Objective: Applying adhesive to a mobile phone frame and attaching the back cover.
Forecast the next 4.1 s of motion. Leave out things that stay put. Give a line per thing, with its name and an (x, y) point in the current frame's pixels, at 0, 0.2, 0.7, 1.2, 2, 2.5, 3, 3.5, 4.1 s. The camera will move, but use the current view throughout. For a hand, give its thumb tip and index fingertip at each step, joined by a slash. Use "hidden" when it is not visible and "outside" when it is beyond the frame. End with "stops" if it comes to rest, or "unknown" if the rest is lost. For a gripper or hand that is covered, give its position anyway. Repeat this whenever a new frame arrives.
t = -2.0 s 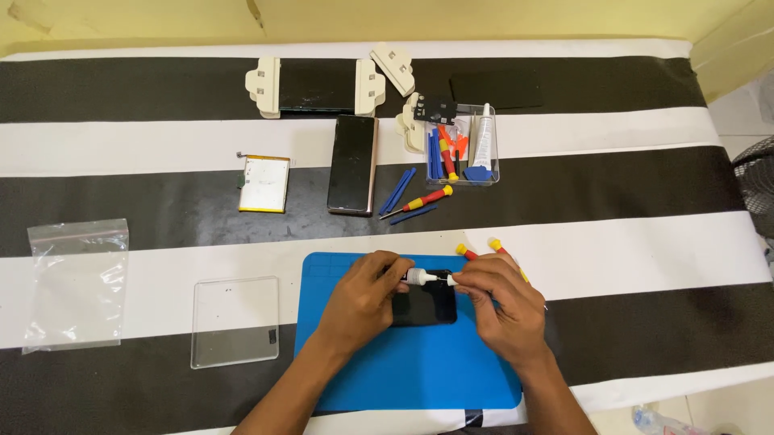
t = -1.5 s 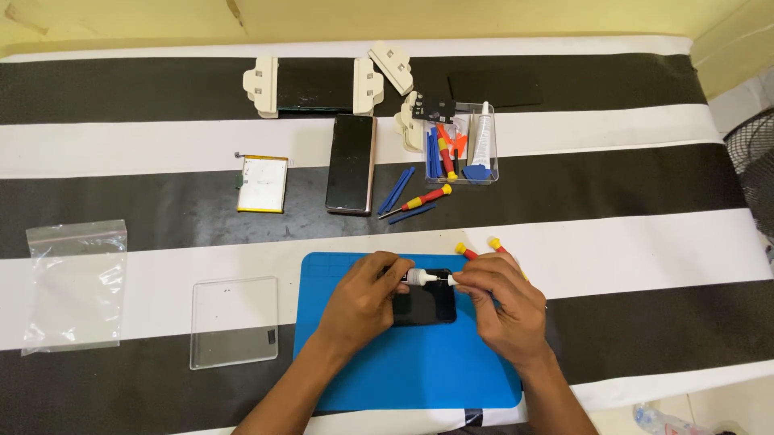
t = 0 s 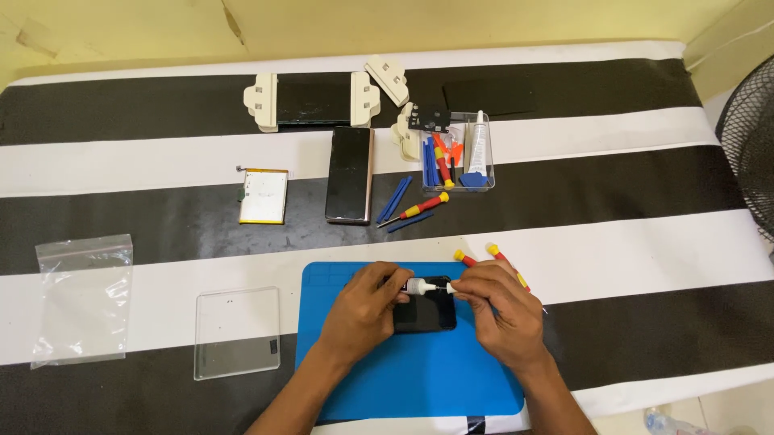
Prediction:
B-7000 glue tube: (410, 286) (410, 286) (416, 289) (416, 290) (476, 220) stops
small white glue cap: (450, 288) (451, 287) (441, 290) (439, 294) (485, 255) (509, 235) stops
black smartphone with blue edges: (406, 309) (406, 309) (406, 309) (406, 309) (406, 309) (391, 311) (369, 319) (384, 328) (390, 326)
left hand: (395, 289)/(411, 274) (397, 288)/(411, 275) (406, 292)/(416, 278) (401, 293)/(416, 279) (331, 327)/(330, 301) (345, 341)/(340, 309) (363, 344)/(356, 273) (393, 301)/(393, 311) (392, 295)/(410, 312)
right hand: (461, 290)/(455, 285) (459, 288)/(455, 285) (437, 297)/(442, 293) (443, 298)/(438, 288) (500, 247)/(514, 215) (414, 339)/(399, 271) (390, 358)/(405, 283) (394, 310)/(383, 260) (403, 281)/(396, 278)

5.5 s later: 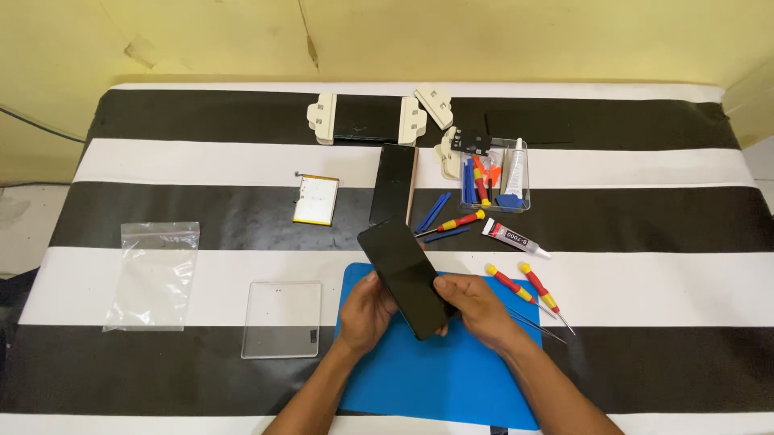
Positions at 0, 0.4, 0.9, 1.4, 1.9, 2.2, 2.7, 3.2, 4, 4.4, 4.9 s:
black smartphone with blue edges: (406, 278) (400, 288) (442, 316) (435, 318) (422, 314) (421, 309) (439, 311) (433, 305) (434, 323) (438, 306) (432, 322)
left hand: (376, 275)/(406, 257) (374, 264)/(398, 237) (421, 306)/(431, 295) (420, 303)/(432, 292) (423, 305)/(429, 294) (422, 316)/(426, 308) (429, 322)/(431, 302) (421, 307)/(421, 292) (434, 316)/(420, 322) (424, 298)/(413, 313) (419, 292)/(412, 306)
right hand: (433, 277)/(426, 305) (430, 288)/(433, 313) (455, 288)/(452, 288) (443, 294)/(445, 293) (418, 303)/(430, 295) (414, 301)/(428, 304) (521, 256)/(509, 250) (512, 252)/(509, 284) (443, 291)/(441, 298) (466, 288)/(456, 277) (453, 298)/(438, 281)

